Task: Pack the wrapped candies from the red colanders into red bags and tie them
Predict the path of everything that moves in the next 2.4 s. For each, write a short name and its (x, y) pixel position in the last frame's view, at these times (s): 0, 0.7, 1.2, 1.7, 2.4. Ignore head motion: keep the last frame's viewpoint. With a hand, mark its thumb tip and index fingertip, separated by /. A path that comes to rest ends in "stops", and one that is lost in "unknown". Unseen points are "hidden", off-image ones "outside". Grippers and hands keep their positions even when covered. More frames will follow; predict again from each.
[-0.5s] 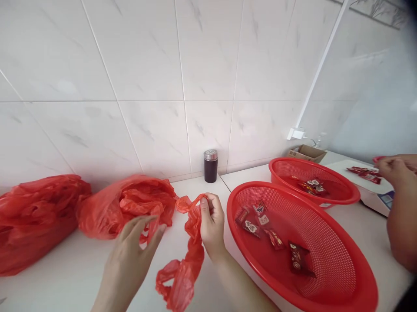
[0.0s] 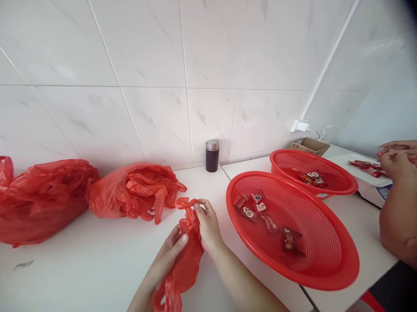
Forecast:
thin red plastic bag: (184, 258) (168, 240) (174, 236) (164, 252) (170, 266)
left hand: (189, 230)/(193, 225) (155, 224)/(155, 225) (143, 247)/(144, 228) unknown
right hand: (196, 202)/(195, 204) (189, 214)/(189, 209) (202, 226)/(191, 205) (211, 237)/(201, 212) (216, 265)/(197, 233)

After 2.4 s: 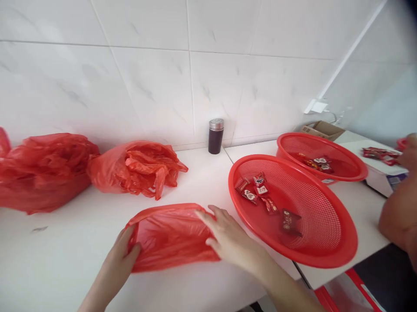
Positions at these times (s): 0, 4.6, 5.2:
thin red plastic bag: (173, 237) (205, 231) (188, 234)
bunch of wrapped candies: (266, 202) (214, 213) (192, 224)
left hand: (143, 238)/(144, 228) (183, 228)/(184, 226) (130, 222)/(133, 216)
right hand: (216, 239)/(198, 210) (220, 199)/(217, 189) (235, 243)/(242, 236)

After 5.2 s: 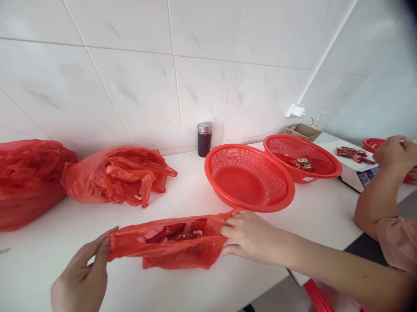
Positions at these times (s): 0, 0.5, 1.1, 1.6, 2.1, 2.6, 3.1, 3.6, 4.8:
thin red plastic bag: (175, 244) (171, 216) (166, 212) (169, 218) (168, 220) (161, 220) (156, 209) (145, 224) (154, 215)
bunch of wrapped candies: (179, 232) (179, 232) (179, 232) (177, 220) (176, 208) (168, 211) hidden hidden hidden
left hand: (107, 237)/(112, 231) (98, 193)/(97, 195) (119, 206)/(123, 206) (155, 225)/(156, 223) (118, 226)/(119, 228) (115, 205)/(117, 219) (94, 170)/(99, 174) unknown
right hand: (223, 247)/(230, 239) (228, 187)/(219, 190) (208, 218)/(218, 188) (193, 226)/(182, 207) (205, 217)/(196, 206) (191, 181)/(193, 182) (203, 150)/(201, 141) (206, 143)/(191, 138) (159, 177)/(151, 171)

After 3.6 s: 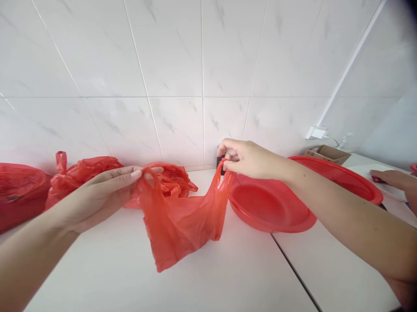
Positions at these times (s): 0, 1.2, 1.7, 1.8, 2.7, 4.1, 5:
thin red plastic bag: (186, 221) (188, 218) (181, 239) (182, 240) (192, 239) (195, 232) (187, 232)
right hand: (230, 165)/(220, 161) (193, 188)/(187, 183) (206, 211)/(212, 222) (210, 212)/(215, 223) (204, 206)/(202, 210) (203, 215)/(202, 208) (202, 210)/(199, 211)

